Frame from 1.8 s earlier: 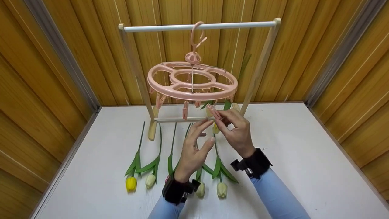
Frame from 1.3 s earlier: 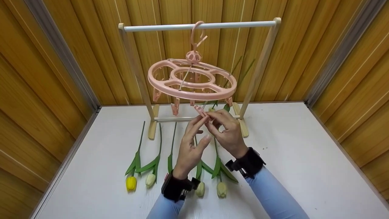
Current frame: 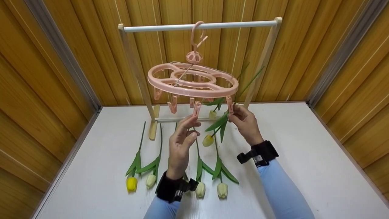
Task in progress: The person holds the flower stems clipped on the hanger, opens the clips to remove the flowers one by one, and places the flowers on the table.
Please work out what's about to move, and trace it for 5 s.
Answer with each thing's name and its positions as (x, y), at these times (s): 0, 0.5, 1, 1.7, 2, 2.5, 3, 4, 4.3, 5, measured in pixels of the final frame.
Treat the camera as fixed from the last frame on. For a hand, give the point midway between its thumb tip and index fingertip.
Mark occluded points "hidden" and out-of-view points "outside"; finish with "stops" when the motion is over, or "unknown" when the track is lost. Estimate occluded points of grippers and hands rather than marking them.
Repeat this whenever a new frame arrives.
yellow tulip: (229, 112) (229, 116) (226, 122) (224, 125) (223, 124) stops
left hand: (199, 127) (206, 128) (214, 127) (219, 120) (218, 119) (215, 121) stops
right hand: (231, 114) (231, 119) (228, 126) (225, 131) (224, 133) stops

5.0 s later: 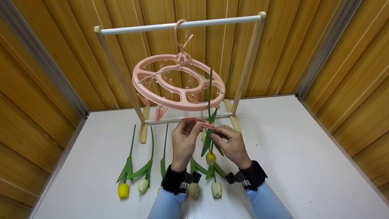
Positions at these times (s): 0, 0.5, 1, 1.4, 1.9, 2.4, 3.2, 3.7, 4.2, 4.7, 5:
yellow tulip: (210, 127) (211, 128) (211, 128) (211, 128) (211, 129) (211, 129) (212, 130) (213, 131) (214, 131) (222, 130) (228, 128)
left hand: (203, 123) (203, 123) (203, 123) (203, 123) (202, 123) (201, 123) (200, 123) (200, 123) (197, 120) (195, 119) (200, 121)
right hand: (214, 135) (214, 136) (213, 136) (213, 136) (213, 137) (213, 137) (214, 138) (215, 139) (217, 140) (225, 138) (230, 136)

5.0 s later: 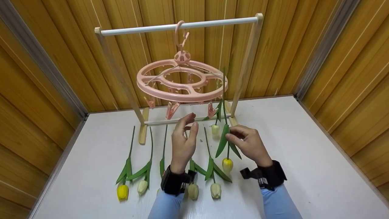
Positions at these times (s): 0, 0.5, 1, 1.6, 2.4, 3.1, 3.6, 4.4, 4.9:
yellow tulip: (227, 128) (235, 129) (238, 137) (233, 145) (229, 155) (228, 159) (229, 161) stops
left hand: (199, 120) (204, 123) (207, 125) (209, 127) (210, 127) (209, 128) (208, 126) (202, 125) (194, 124)
right hand: (229, 136) (239, 136) (241, 142) (237, 151) (234, 159) (234, 163) (234, 165) (233, 149) (233, 107)

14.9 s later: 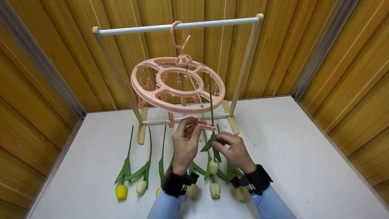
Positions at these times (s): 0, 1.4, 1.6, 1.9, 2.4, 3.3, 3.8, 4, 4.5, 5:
white tulip: (213, 134) (216, 134) (216, 134) (216, 134) (217, 135) (225, 134) (231, 133) (232, 133) (234, 132) (236, 132)
right hand: (215, 144) (218, 144) (218, 144) (218, 145) (219, 146) (227, 144) (232, 142) (234, 142) (236, 141) (238, 140)

